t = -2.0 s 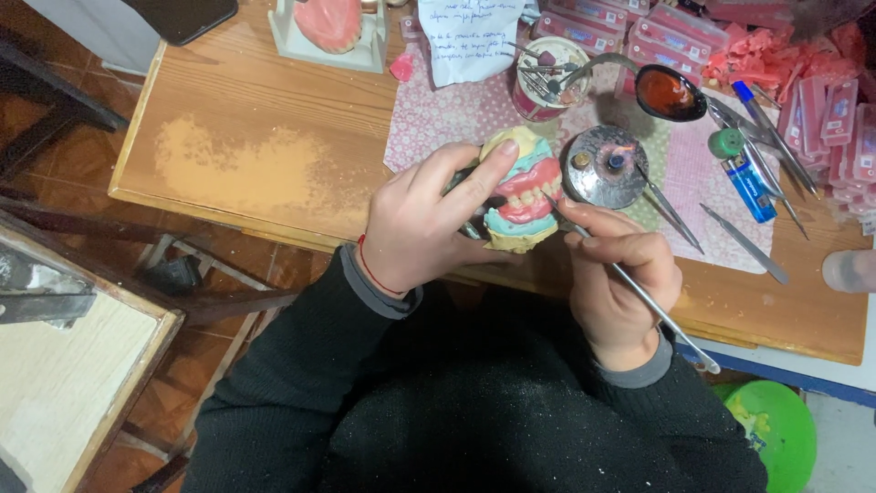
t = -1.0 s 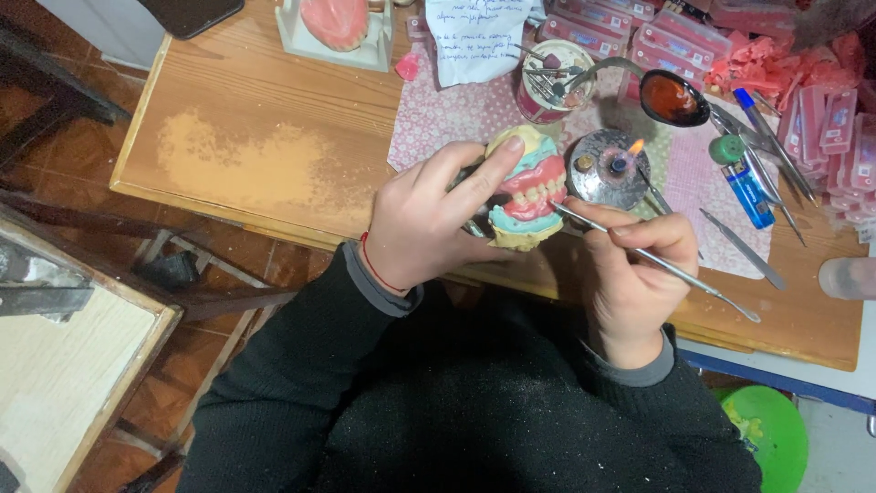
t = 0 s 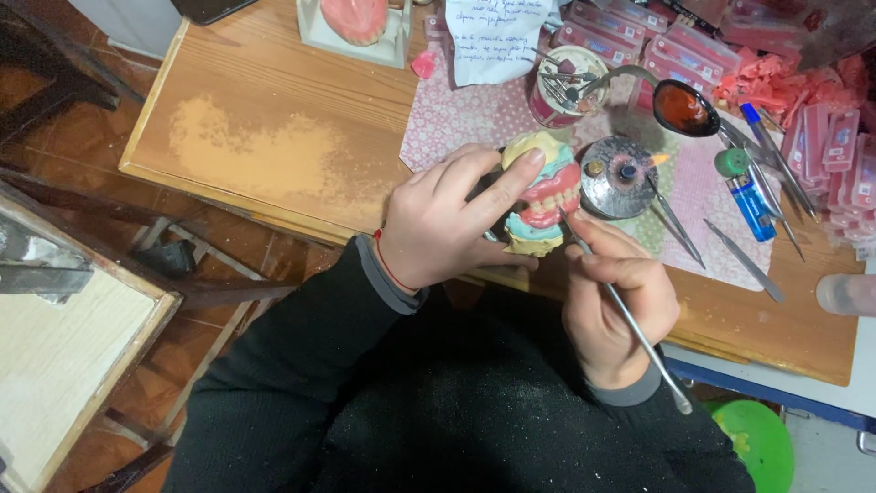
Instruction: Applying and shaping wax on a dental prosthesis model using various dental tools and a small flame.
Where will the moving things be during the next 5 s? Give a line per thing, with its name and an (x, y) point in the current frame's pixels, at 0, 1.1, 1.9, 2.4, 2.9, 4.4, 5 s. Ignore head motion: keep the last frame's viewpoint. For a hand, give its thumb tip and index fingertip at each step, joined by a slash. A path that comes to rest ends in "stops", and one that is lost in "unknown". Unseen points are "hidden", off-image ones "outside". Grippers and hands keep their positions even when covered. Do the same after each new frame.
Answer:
long metal wax carver: (626, 312) (642, 301) (634, 301) (601, 319) (608, 307) (617, 300) (640, 289)
right hand: (574, 243)/(597, 260) (583, 243)/(608, 260) (575, 249)/(604, 260) (557, 245)/(578, 266) (559, 246)/(586, 271) (567, 254)/(593, 267) (581, 250)/(606, 261)

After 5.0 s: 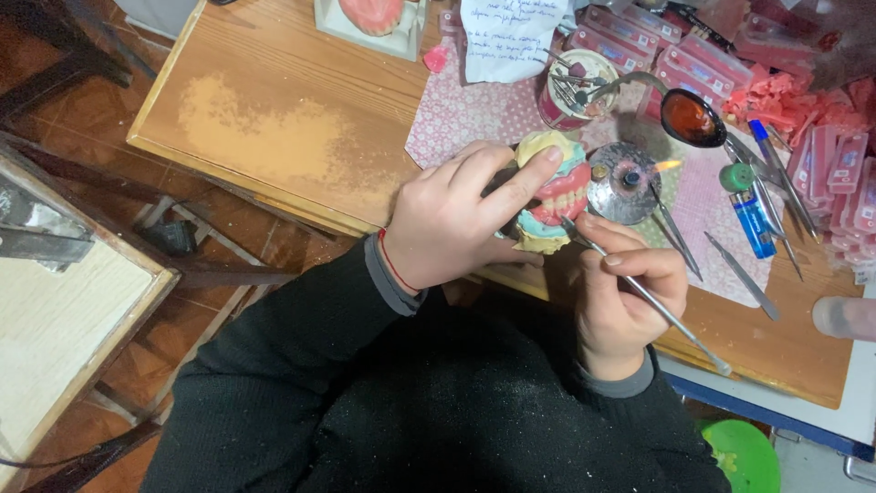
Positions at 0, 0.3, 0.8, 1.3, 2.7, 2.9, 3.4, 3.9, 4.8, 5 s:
wax denture model on articulator: (552, 192) (553, 192) (555, 189) (563, 189) (549, 129) (544, 124) (507, 96) (495, 91) (503, 88) (501, 85)
long metal wax carver: (643, 293) (622, 309) (621, 307) (615, 304) (625, 247) (618, 237) (570, 222) (527, 239) (614, 256) (625, 255)
left hand: (541, 250)/(560, 151) (534, 251)/(564, 152) (539, 248)/(568, 150) (548, 242)/(582, 153) (503, 140)/(565, 147) (508, 135)/(554, 132) (453, 127)/(500, 49) (455, 123)/(471, 40) (472, 116)/(494, 32) (459, 115)/(492, 32)
right hand: (586, 251)/(611, 263) (576, 248)/(600, 265) (570, 247)/(597, 264) (567, 239)/(590, 256) (571, 226)/(593, 222) (566, 218)/(584, 218) (531, 199)/(544, 205) (480, 227)/(498, 231) (565, 239)/(583, 247) (577, 239)/(595, 247)

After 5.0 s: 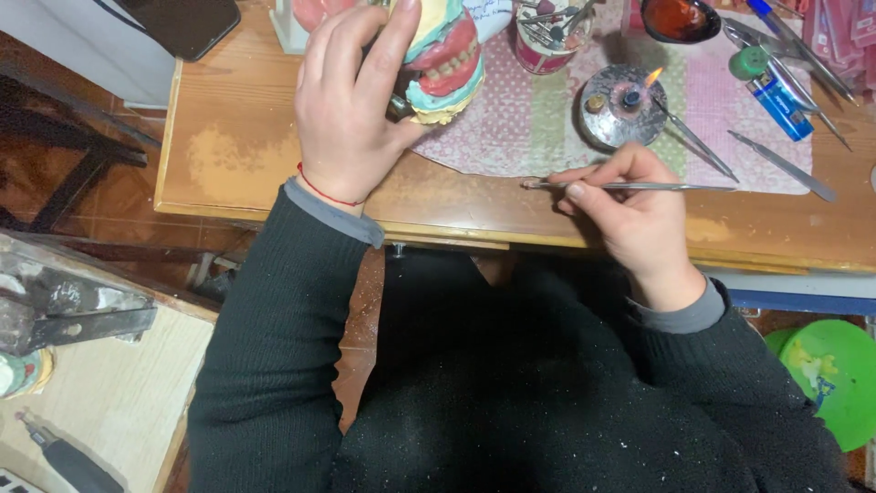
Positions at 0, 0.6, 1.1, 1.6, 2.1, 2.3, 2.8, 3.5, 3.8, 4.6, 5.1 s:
wax denture model on articulator: (441, 60) (455, 80) (452, 91) (444, 95) (439, 125) (462, 140) (549, 165) (575, 158) (565, 155) (524, 149) (518, 154)
long metal wax carver: (627, 186) outside outside outside outside (808, 287) (621, 315) (859, 401) (768, 341) outside outside
left hand: (416, 103)/(406, 13) (445, 128)/(432, 30) (436, 156)/(423, 31) (436, 146)/(411, 32) (436, 191)/(396, 55) (454, 205)/(429, 67) (540, 231)/(557, 94) (540, 225)/(589, 83) (525, 224)/(585, 83) (509, 219)/(506, 65) (504, 224)/(502, 73)
right hand: (574, 185)/(594, 188) outside outside outside (824, 118)/(834, 137) (749, 199)/(744, 176) (534, 253)/(565, 242) (678, 305)/(634, 235) (630, 231)/(635, 215) (771, 40)/(773, 15) outside

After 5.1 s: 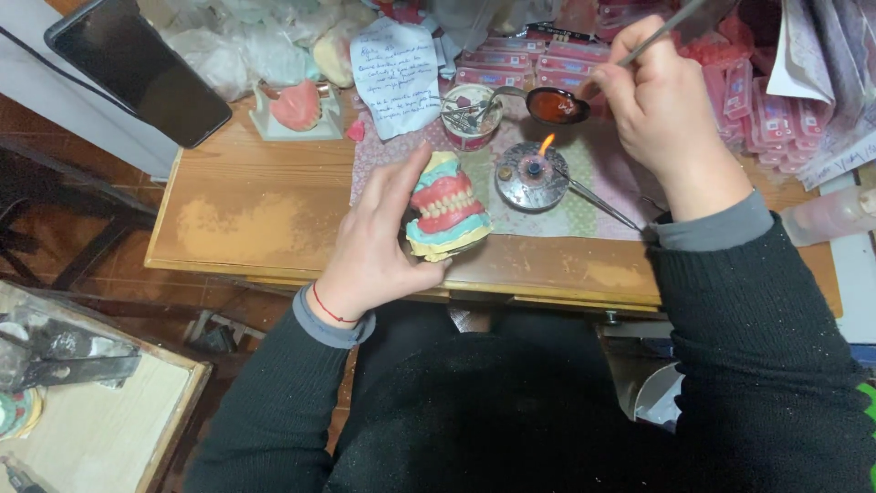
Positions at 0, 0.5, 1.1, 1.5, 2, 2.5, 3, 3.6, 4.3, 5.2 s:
wax denture model on articulator: (445, 205) (433, 205) (412, 186) (281, 160) (339, 182) (485, 188) (478, 186) (470, 183) (453, 181) (452, 186)
long metal wax carver: (650, 41) (663, 124) (695, 210) (634, 198) (654, 202) stops
translucent alcohol torch bottle: (831, 216) (831, 216) (831, 216) (831, 216) (845, 222) (639, 238) (545, 240) (525, 244) (538, 228) (532, 231)
left hand: (441, 262)/(425, 147) (426, 257)/(407, 154) (425, 251)/(379, 133) (332, 209)/(211, 129) (373, 231)/(297, 162) (504, 238)/(468, 135) (488, 238)/(473, 141) (471, 233)/(464, 142) (451, 236)/(431, 133) (434, 236)/(428, 135)
right hand: (602, 63)/(618, 65) (656, 100)/(658, 106) (680, 213)/(706, 229) (649, 215)/(647, 205) (780, 228)/outside (605, 263)/(658, 214) (525, 265)/(564, 205) (510, 268)/(545, 208) (521, 254)/(551, 197) (518, 259)/(541, 198)

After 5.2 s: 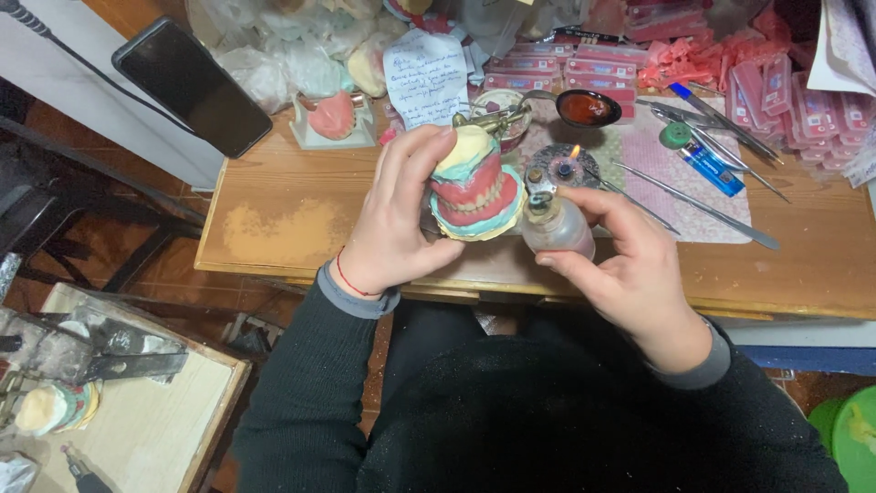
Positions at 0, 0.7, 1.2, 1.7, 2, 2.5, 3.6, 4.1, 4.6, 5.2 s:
wax denture model on articulator: (474, 183) (465, 194) (462, 190) (458, 183) (454, 187) (458, 197) (460, 202) (460, 210) (470, 198) (467, 201)
long metal wax carver: (679, 193) (679, 193) (679, 193) (679, 193) (679, 193) (679, 193) (679, 193) (679, 193) (671, 175) (619, 177)
translucent alcohol torch bottle: (556, 226) (552, 226) (547, 239) (584, 203) (586, 196) (551, 195) (797, 181) (842, 219) stops
left hand: (457, 234)/(449, 134) (462, 232)/(434, 152) (449, 241)/(428, 142) (447, 243)/(424, 128) (443, 243)/(436, 132) (445, 250)/(449, 139) (468, 257)/(439, 152) (469, 257)/(433, 163) (480, 265)/(437, 149) (478, 255)/(438, 155)
right hand: (542, 256)/(564, 193) (542, 256)/(558, 190) (536, 269)/(550, 205) (568, 241)/(591, 171) (564, 231)/(592, 167) (536, 231)/(553, 163) (782, 196)/(849, 161) (865, 233)/outside (689, 193)/(685, 173) (558, 188)/(584, 171)

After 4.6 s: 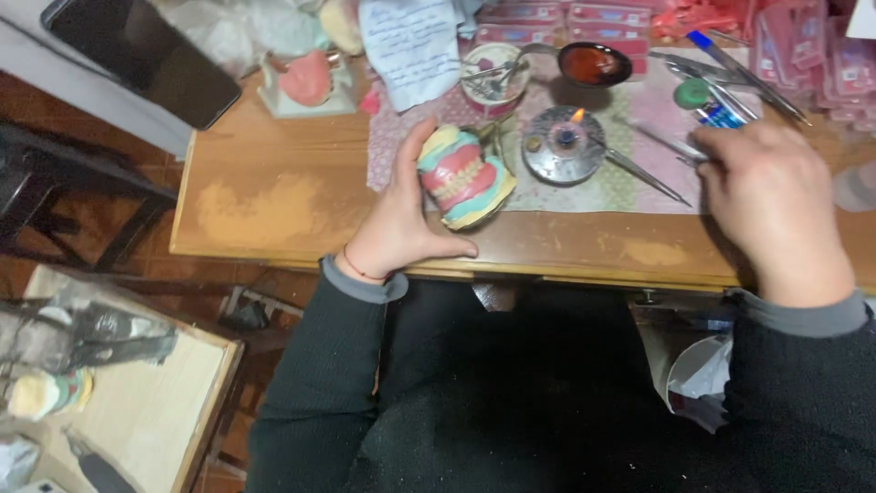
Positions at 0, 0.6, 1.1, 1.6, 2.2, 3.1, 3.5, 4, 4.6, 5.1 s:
long metal wax carver: (687, 149) (637, 159) (585, 129) (568, 131) (575, 122) (557, 129) (575, 138) (570, 135) (551, 141) (562, 143)
left hand: (474, 247)/(426, 120) (473, 236)/(427, 126) (472, 232)/(432, 123) (474, 230)/(431, 121) (470, 232)/(434, 121) (467, 234)/(433, 124) (470, 231)/(434, 122) (468, 230)/(431, 121) stops
right hand: (703, 165)/(699, 143) (560, 164)/(590, 145) (512, 156)/(532, 138) (512, 157)/(529, 141) (514, 155)/(531, 143) (516, 152)/(537, 134) (511, 159)/(528, 152) (511, 159)/(531, 144) (500, 165)/(515, 155) (502, 164)/(516, 152)

